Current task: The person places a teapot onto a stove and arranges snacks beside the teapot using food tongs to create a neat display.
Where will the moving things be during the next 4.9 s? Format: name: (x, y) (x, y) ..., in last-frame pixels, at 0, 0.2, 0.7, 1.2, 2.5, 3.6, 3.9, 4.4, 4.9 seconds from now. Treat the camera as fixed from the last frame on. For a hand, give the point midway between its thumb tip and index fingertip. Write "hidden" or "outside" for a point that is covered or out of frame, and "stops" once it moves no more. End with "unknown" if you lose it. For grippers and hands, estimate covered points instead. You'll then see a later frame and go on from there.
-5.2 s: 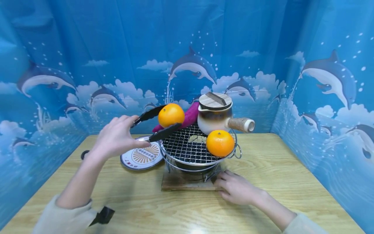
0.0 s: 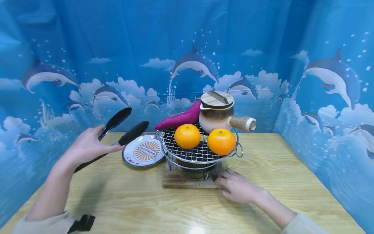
black and steel food tongs: (105, 142) (103, 146) (104, 152) (108, 160) (121, 175) (127, 183) (129, 184) (131, 184) (133, 185)
left hand: (113, 135) (109, 139) (111, 146) (115, 157) (130, 172) (135, 183) (136, 185) (138, 185) (140, 186)

